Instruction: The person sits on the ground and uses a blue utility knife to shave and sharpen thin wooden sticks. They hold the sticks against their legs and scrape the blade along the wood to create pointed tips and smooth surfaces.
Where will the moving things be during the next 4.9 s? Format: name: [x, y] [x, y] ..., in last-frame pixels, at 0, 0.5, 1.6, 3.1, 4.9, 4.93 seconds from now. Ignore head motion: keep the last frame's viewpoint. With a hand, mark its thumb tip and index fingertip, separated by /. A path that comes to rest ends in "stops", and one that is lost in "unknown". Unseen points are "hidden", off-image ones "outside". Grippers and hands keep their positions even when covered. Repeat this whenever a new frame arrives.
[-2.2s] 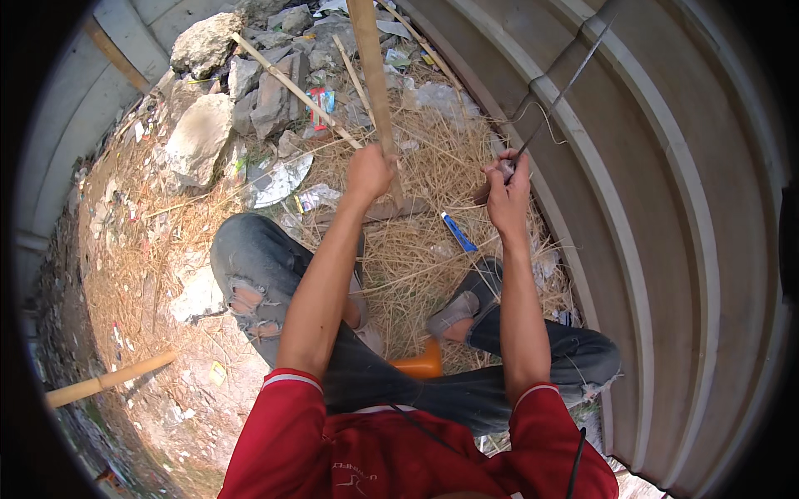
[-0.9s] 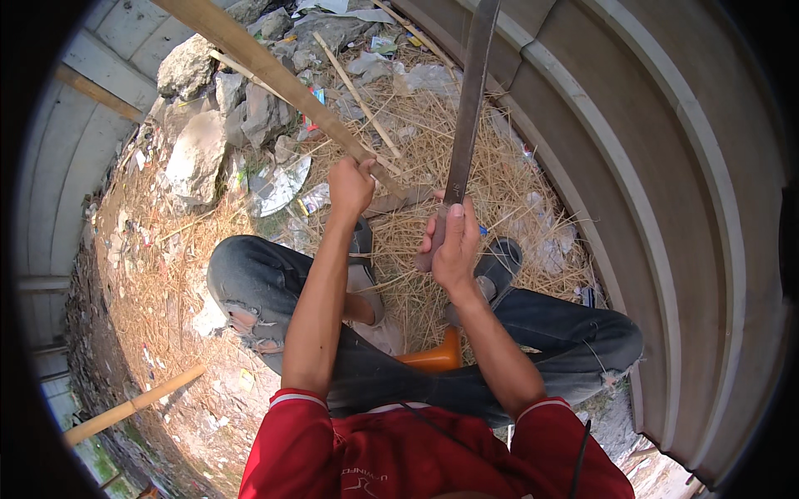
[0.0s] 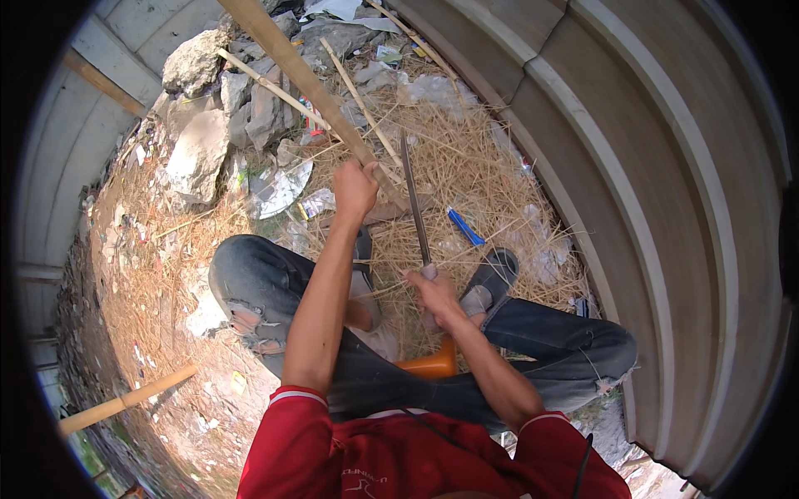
long flat bamboo strip: [317, 95] [309, 99] [314, 85] [296, 79] [283, 94] [285, 92]
machete with brown handle: [417, 218] [418, 255] [428, 219] [444, 194] [429, 210] [423, 224]
right hand: [409, 268]/[418, 285] [409, 296]/[415, 303] [407, 279]/[415, 288] [416, 258]/[420, 275] [406, 265]/[406, 272] [405, 272]/[404, 280]

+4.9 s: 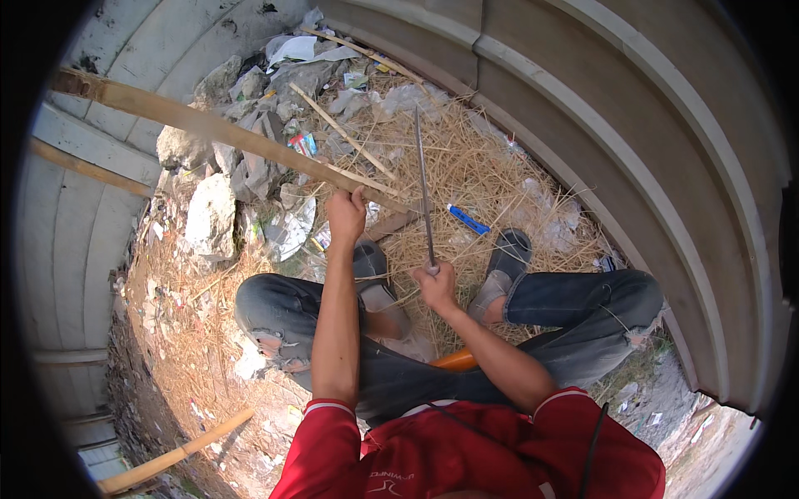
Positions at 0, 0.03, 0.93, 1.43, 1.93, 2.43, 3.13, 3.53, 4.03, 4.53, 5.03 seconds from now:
long flat bamboo strip: [262, 147] [264, 145] [278, 135] [301, 133] [276, 146] [277, 144] [276, 143] [277, 140] [287, 123] [281, 108] [286, 101]
machete with brown handle: [426, 212] [425, 226] [425, 257] [442, 171] [438, 249] [443, 264] [432, 184] [440, 251] [435, 274] [426, 174] [474, 148]
left hand: [359, 188]/[354, 201] [358, 188]/[353, 200] [242, 130]/[286, 123] [287, 104]/[300, 120] [260, 123]/[281, 139] [269, 129]/[293, 143] [265, 134]/[289, 145] [275, 130]/[296, 145] [286, 108]/[299, 127] [285, 92]/[292, 114] [295, 87]/[300, 106]
right hand: [418, 268]/[420, 275] [420, 276]/[421, 283] [421, 287]/[420, 294] [453, 225]/[434, 260] [449, 270]/[439, 301] [448, 270]/[443, 301] [450, 220]/[441, 260] [448, 272]/[443, 302] [438, 286]/[437, 314] [438, 219]/[436, 251] [486, 178]/[487, 197]

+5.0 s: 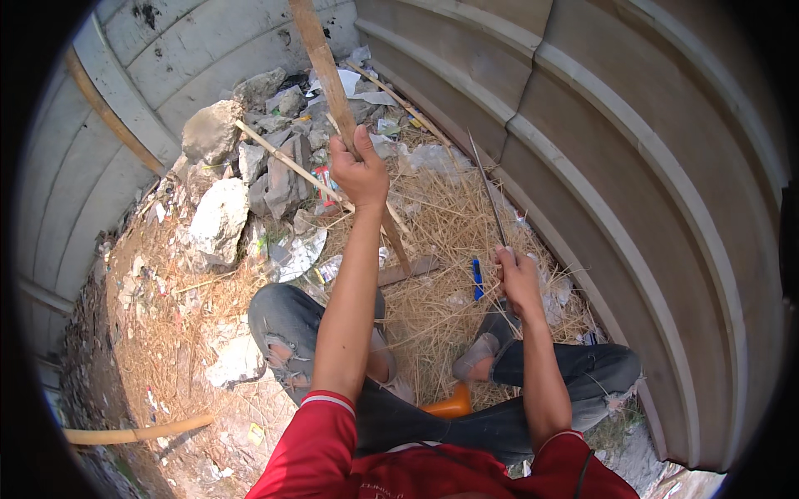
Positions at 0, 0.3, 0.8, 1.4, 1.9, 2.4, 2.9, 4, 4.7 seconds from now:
long flat bamboo strip: [350, 135] [370, 131] [379, 127] [345, 131] [363, 127] [361, 130] [377, 127] [370, 133] [394, 127]
machete with brown handle: [496, 218] [572, 97] [559, 37] [591, 39] [608, 24] [518, 96] [504, 106] [611, 76] [571, 151]
left hand: [363, 125]/[359, 143] [381, 125]/[377, 141] [394, 128]/[386, 142] [364, 129]/[358, 142] [381, 129]/[374, 144] [383, 135]/[374, 150] [392, 141]/[385, 148] unknown
right hand: [501, 247]/[498, 263] [594, 148]/[531, 155] [624, 80]/[497, 105] [628, 88]/[510, 98] [650, 77]/[535, 88] [582, 134]/[504, 172] [581, 142]/[491, 189] [678, 151]/[538, 142] [655, 199]/[546, 224]

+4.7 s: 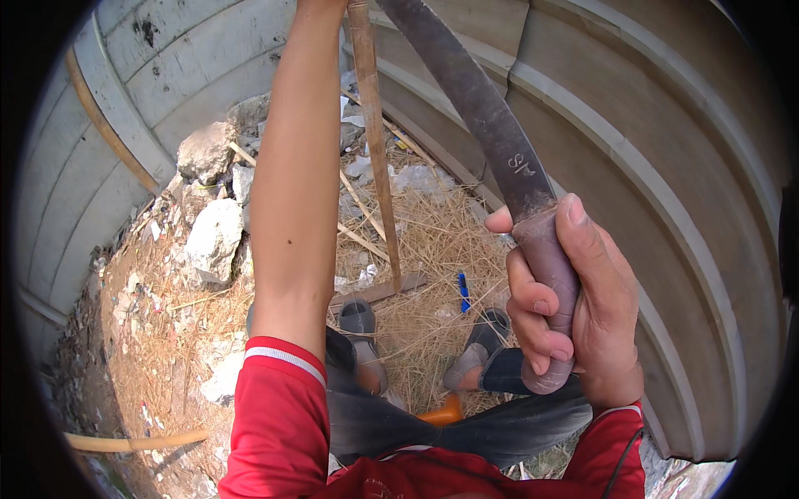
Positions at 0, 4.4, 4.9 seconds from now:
long flat bamboo strip: [377, 150] [281, 147] [426, 301]
machete with brown handle: [509, 156] [467, 242] [467, 242]
right hand: [584, 185]/[496, 218] [567, 285]/[542, 248] [414, 263]/[408, 259]

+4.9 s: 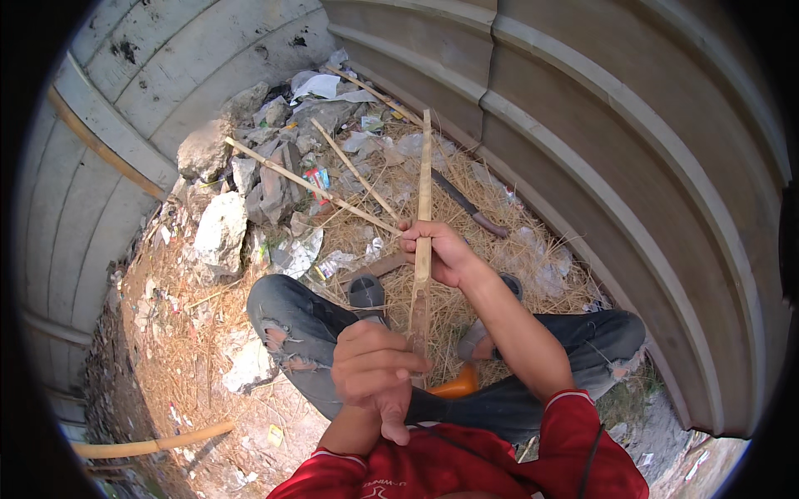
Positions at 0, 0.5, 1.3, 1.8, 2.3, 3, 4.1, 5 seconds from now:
long flat bamboo strip: [422, 268] [376, 191] [418, 279] [376, 249] [344, 198] [341, 150] [325, 178] [314, 169]
orange plastic stool: [457, 384] [457, 384] [457, 384] [457, 384] [463, 394] [476, 391] [490, 381] [502, 382]
left hand: [405, 417]/[388, 353] [348, 184]/[331, 167] [417, 287]/[414, 284] [477, 348]/[468, 345] [476, 387]/[459, 390] [504, 362]/[495, 369] [506, 352]/[495, 360] [518, 346]/[503, 360]
right hand: [405, 230]/[399, 226] [415, 279]/[414, 268] [430, 233]/[455, 212] [380, 161]/[388, 130] [339, 163]/[349, 157] [343, 149]/[347, 153] [326, 163]/[336, 179] [316, 160]/[315, 166]

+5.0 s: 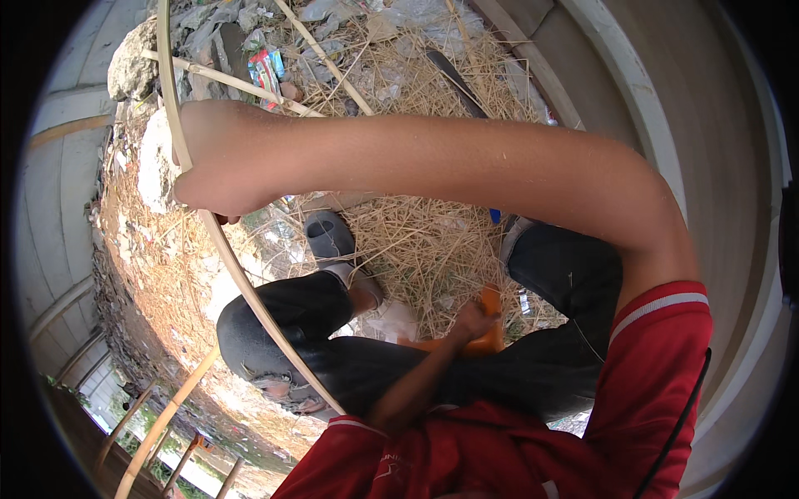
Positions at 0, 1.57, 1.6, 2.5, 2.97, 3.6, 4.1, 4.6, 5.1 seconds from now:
long flat bamboo strip: [200, 206] [340, 314] [337, 310] [342, 332] [384, 330] [356, 304] [353, 287] [389, 288] [363, 269]
blue utility knife: [496, 216] [496, 216] [496, 216] [469, 192] [470, 191] [387, 286] [355, 391] [395, 327] [378, 372]
left hand: [499, 314]/[480, 316] [339, 319]/[366, 296] [341, 317]/[368, 295] [352, 349]/[370, 306] [395, 352]/[417, 307] [362, 322]/[383, 284] [368, 316]/[386, 311] [396, 325]/[412, 321] [379, 314]/[393, 314]
right hand: [194, 198]/[205, 177] [448, 148]/[457, 139] [462, 161]/[470, 152] [480, 184]/[478, 175] [478, 175]/[481, 155] [454, 101]/[445, 60] [377, 328]/[382, 297] [380, 178]/[454, 157] [379, 296]/[415, 249]

